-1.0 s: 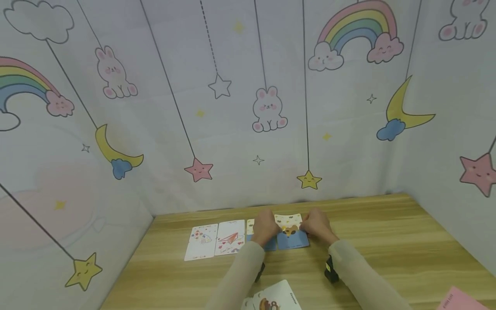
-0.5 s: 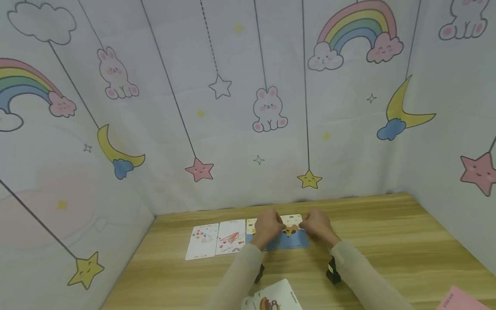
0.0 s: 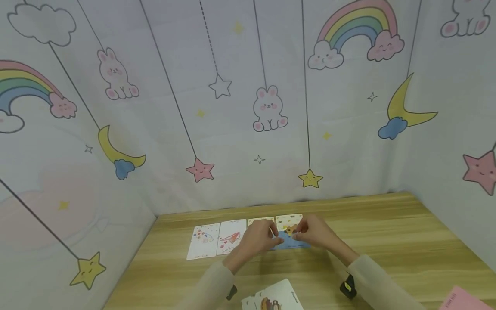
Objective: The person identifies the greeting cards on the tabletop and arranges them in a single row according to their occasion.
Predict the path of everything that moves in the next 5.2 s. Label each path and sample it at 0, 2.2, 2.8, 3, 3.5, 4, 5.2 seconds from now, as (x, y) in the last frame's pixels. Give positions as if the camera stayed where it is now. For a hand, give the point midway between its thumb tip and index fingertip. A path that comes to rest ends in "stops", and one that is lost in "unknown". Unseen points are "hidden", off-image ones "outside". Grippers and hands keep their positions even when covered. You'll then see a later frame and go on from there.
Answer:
white card with brown cartoon animal: (276, 300) (281, 300) (282, 296) (283, 291) (289, 253) (305, 235) (320, 218)
right hand: (291, 235) (274, 301) (285, 292) (286, 277) (297, 251) (313, 232) (324, 214)

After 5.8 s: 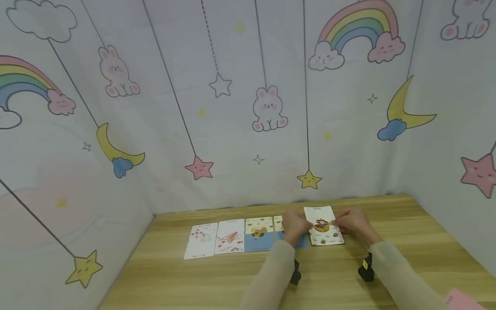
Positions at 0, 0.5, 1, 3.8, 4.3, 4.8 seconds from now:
pink and yellow bunny card: (463, 302) (463, 302) (463, 302) hidden (435, 280) (403, 256)
left hand: (304, 224) (302, 225) (315, 221) unknown

